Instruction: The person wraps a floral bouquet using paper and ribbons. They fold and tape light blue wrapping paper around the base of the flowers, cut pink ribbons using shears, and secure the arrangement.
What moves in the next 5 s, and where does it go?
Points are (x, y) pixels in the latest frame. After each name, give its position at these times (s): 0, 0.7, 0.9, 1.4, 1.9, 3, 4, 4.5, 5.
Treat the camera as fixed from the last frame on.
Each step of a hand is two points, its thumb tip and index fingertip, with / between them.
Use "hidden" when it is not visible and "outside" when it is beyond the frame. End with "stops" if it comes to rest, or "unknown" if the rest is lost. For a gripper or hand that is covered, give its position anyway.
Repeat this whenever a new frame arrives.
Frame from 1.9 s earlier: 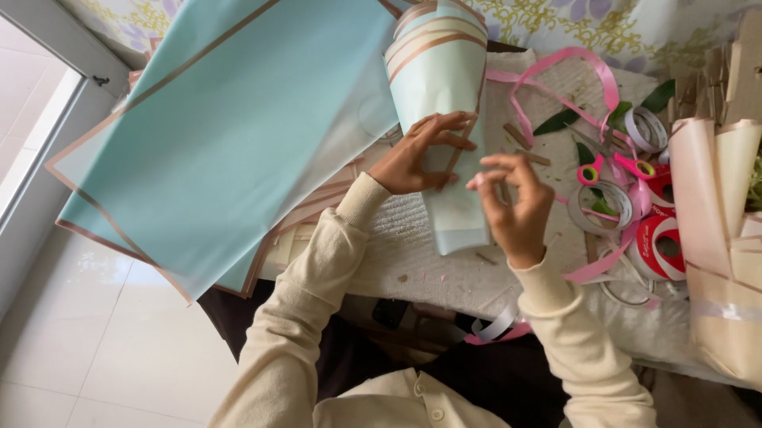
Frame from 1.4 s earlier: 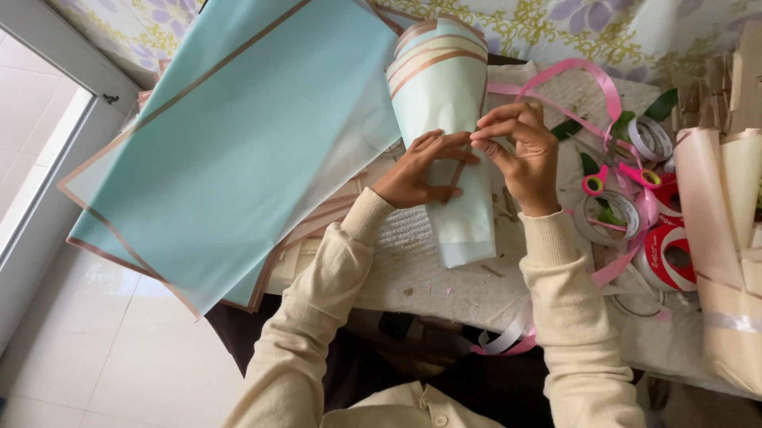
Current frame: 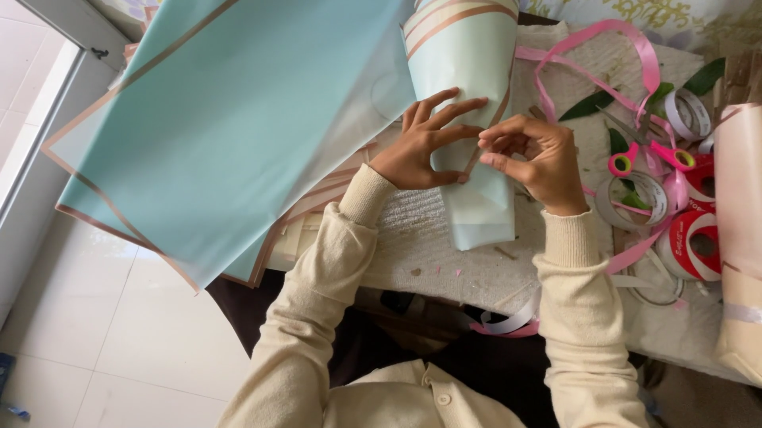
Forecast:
light blue paper-wrapped bouquet: (469, 113) (471, 114) (471, 113) (473, 113) (473, 114) (487, 107) (489, 102) (534, 103) (534, 103)
pink-handled scissors: (643, 145) (643, 145) (643, 145) (643, 145) (643, 145) (643, 145) (643, 145) (639, 131) (625, 119)
wide clear tape roll: (633, 200) (633, 200) (633, 200) (633, 200) (633, 200) (633, 200) (633, 200) (633, 200) (621, 178)
long pink satin ribbon: (619, 25) (619, 25) (619, 25) (619, 25) (619, 25) (619, 25) (619, 25) (619, 25) outside
left hand: (468, 180)/(488, 135) (468, 180)/(487, 134) (468, 180)/(487, 134) (468, 180)/(487, 132) (470, 181)/(486, 133) (471, 181)/(489, 122) (443, 93)/(407, 58) (576, 187)/(569, 174) (583, 145)/(572, 141)
right hand: (478, 158)/(485, 136) (473, 159)/(476, 140) (475, 158)/(477, 140) (475, 159)/(475, 141) (474, 165)/(468, 143) (491, 123)/(526, 99) (490, 104)/(488, 106) (608, 144)/(640, 129) (608, 125)/(640, 116)

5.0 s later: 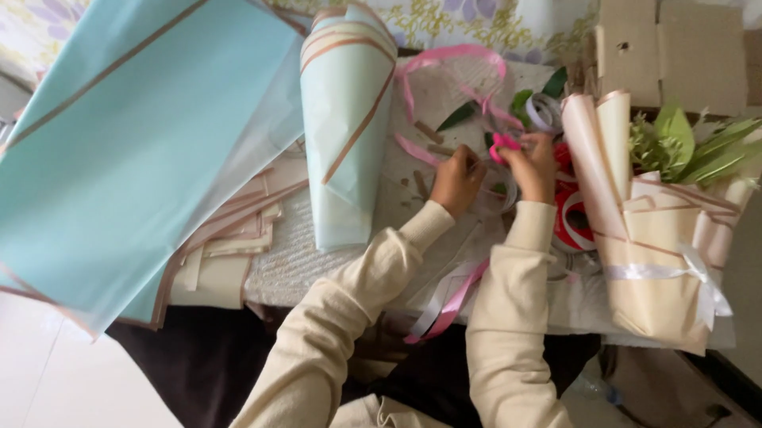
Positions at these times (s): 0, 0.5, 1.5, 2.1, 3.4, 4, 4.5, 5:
pink-handled scissors: (500, 143) (511, 141) (522, 184) (509, 157) (512, 151) (552, 118) (537, 124) (540, 122)
wide clear tape roll: (494, 190) (480, 187) (460, 134) (490, 147) (482, 148) (490, 186) (481, 182) (489, 182)
narrow white tape roll: (543, 112) (543, 112) (543, 112) (543, 112) (543, 112) (545, 124) (528, 114) (492, 132)
long pink satin ribbon: (474, 50) (511, 76) (494, 85) stops
left hand: (481, 169)/(473, 166) (469, 149)/(462, 146) (461, 139)/(453, 124) (483, 155)/(487, 141) (480, 152)/(483, 159) (474, 160)/(475, 159) (474, 155)/(475, 146) (489, 150)/(496, 146)
right hand: (500, 150)/(525, 139) (493, 141)/(509, 131) (517, 207)/(518, 190) (465, 176)/(508, 138) (472, 164)/(504, 136) (553, 123)/(563, 111) (528, 129)/(547, 114) (503, 121)/(532, 112)

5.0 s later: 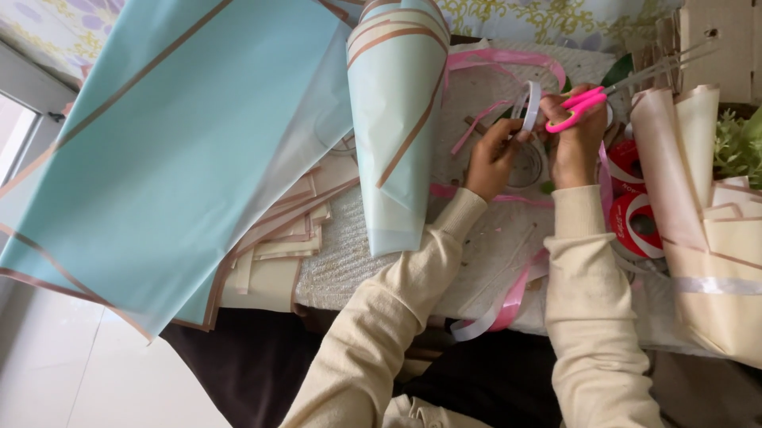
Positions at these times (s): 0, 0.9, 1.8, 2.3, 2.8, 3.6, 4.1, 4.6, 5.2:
pink-handled scissors: (593, 97) (594, 97) (599, 101) (592, 101) (579, 98) (595, 88) (607, 102) (621, 109) (611, 102)
narrow clear tape roll: (337, 132) (337, 132) (337, 132) (337, 132) (347, 105) (375, 27) (565, 105) (570, 110) (555, 107)
left hand: (526, 129)/(535, 125) (516, 135)/(529, 130) (503, 134)/(501, 128) (519, 155)/(521, 149) (421, 136)/(441, 128) (392, 82)/(390, 63) (553, 139)/(563, 132) (553, 139)/(567, 134) (545, 133)/(551, 135)
right hand: (543, 97)/(576, 87) (530, 108)/(569, 86) (586, 117)/(595, 105) (562, 112)/(588, 100) (576, 124)/(580, 104) (552, 87)/(588, 79) (578, 94)/(589, 86) (573, 106)/(601, 94) (558, 101)/(594, 87)

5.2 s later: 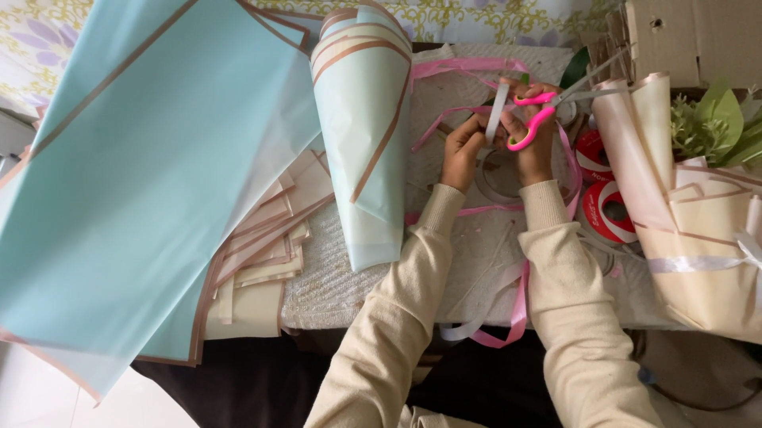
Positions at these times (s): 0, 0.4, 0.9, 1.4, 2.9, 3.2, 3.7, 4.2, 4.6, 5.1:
pink-handled scissors: (550, 102) (549, 106) (555, 105) (539, 113) (513, 119) (521, 115) (508, 122) (526, 115) (557, 101) (569, 97)
narrow clear tape roll: (497, 112) (495, 108) (500, 110) (488, 110) (482, 108) (487, 106) (479, 109) (494, 107) (507, 115) (518, 111)
left hand: (491, 137)/(496, 138) (487, 129)/(493, 136) (489, 138)/(497, 139) (478, 128)/(489, 128) (472, 125)/(466, 135) (477, 132)/(482, 132) (467, 124)/(466, 137) (480, 115)/(471, 106) (488, 114)/(481, 105) (499, 129)/(501, 124)
right hand: (500, 105)/(533, 89) (491, 118)/(533, 99) (499, 118)/(520, 91) (479, 133)/(527, 105) (467, 140)/(506, 111) (477, 147)/(490, 125) (471, 132)/(502, 109) (476, 138)/(515, 103) (509, 128)/(533, 95) (531, 99)/(546, 91)

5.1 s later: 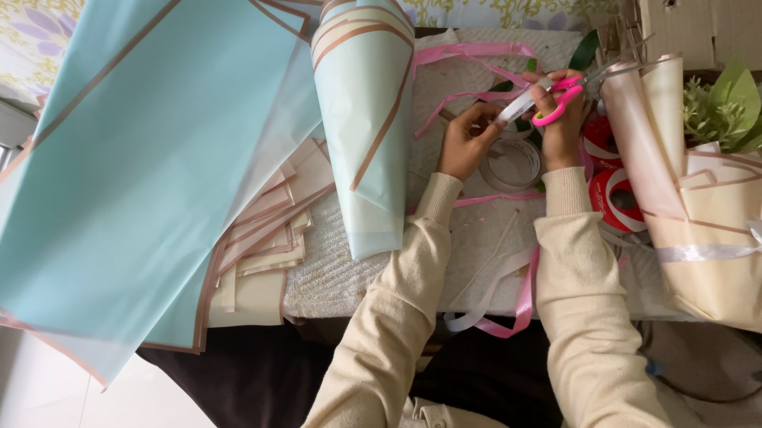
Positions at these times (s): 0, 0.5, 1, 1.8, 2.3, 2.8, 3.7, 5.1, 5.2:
pink-handled scissors: (575, 86) (572, 84) (568, 84) (553, 101) (523, 102) (526, 99) (522, 104) (569, 93) (571, 92)
narrow clear tape roll: (523, 101) (520, 100) (518, 101) (480, 85) (471, 100) (466, 95) (458, 107) (485, 146) (492, 151)
left hand: (503, 120)/(504, 114) (502, 124)/(496, 127) (497, 125)/(500, 125) (484, 106)/(483, 100) (486, 117)/(487, 99) (488, 119)/(494, 101) (485, 125)/(486, 110) (503, 149)/(524, 108) (506, 146)/(528, 108)
right hand: (535, 89)/(551, 79) (526, 92)/(547, 80) (529, 87)/(544, 80) (509, 96)/(544, 91) (491, 110)/(518, 104) (504, 110)/(524, 100) (492, 113)/(523, 104) (530, 106)/(561, 97) (527, 103)/(560, 95)

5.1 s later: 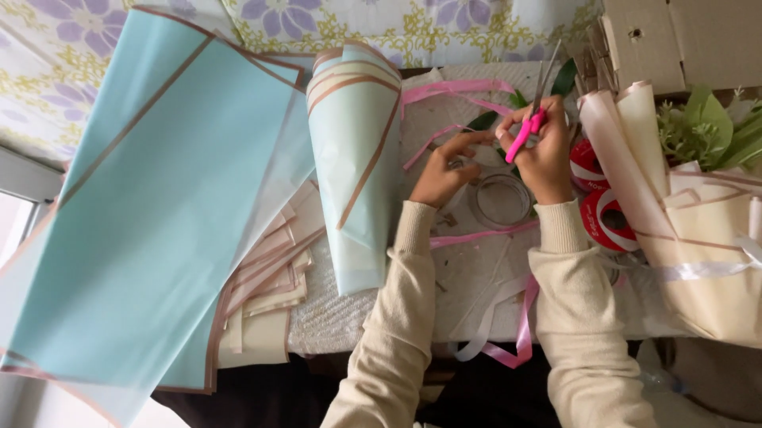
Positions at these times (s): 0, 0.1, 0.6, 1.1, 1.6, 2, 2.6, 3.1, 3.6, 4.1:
pink-handled scissors: (532, 119) (533, 118) (528, 170) (522, 186) (533, 174) (515, 173) (514, 168) (524, 183) (496, 195) (496, 195)
narrow clear tape roll: (458, 172) (465, 177) (462, 195) (462, 202) (469, 187) (462, 193) (458, 210) (458, 210) (458, 210) hidden
left hand: (481, 172)/(497, 134) (484, 170)/(502, 133) (479, 170)/(490, 123) (484, 189)/(497, 133) (488, 170)/(476, 109) (483, 154)/(487, 126) (409, 139)/(434, 109) (401, 159)/(433, 132) (396, 168)/(425, 151) (399, 174)/(418, 155)
right hand: (501, 132)/(527, 123) (498, 129)/(527, 121) (531, 196)/(524, 195) (537, 208)/(517, 197) (541, 196)/(557, 177) (535, 170)/(539, 169) (529, 183)/(534, 178) (536, 177)/(538, 180) (434, 152)/(428, 134) (428, 148)/(430, 145)

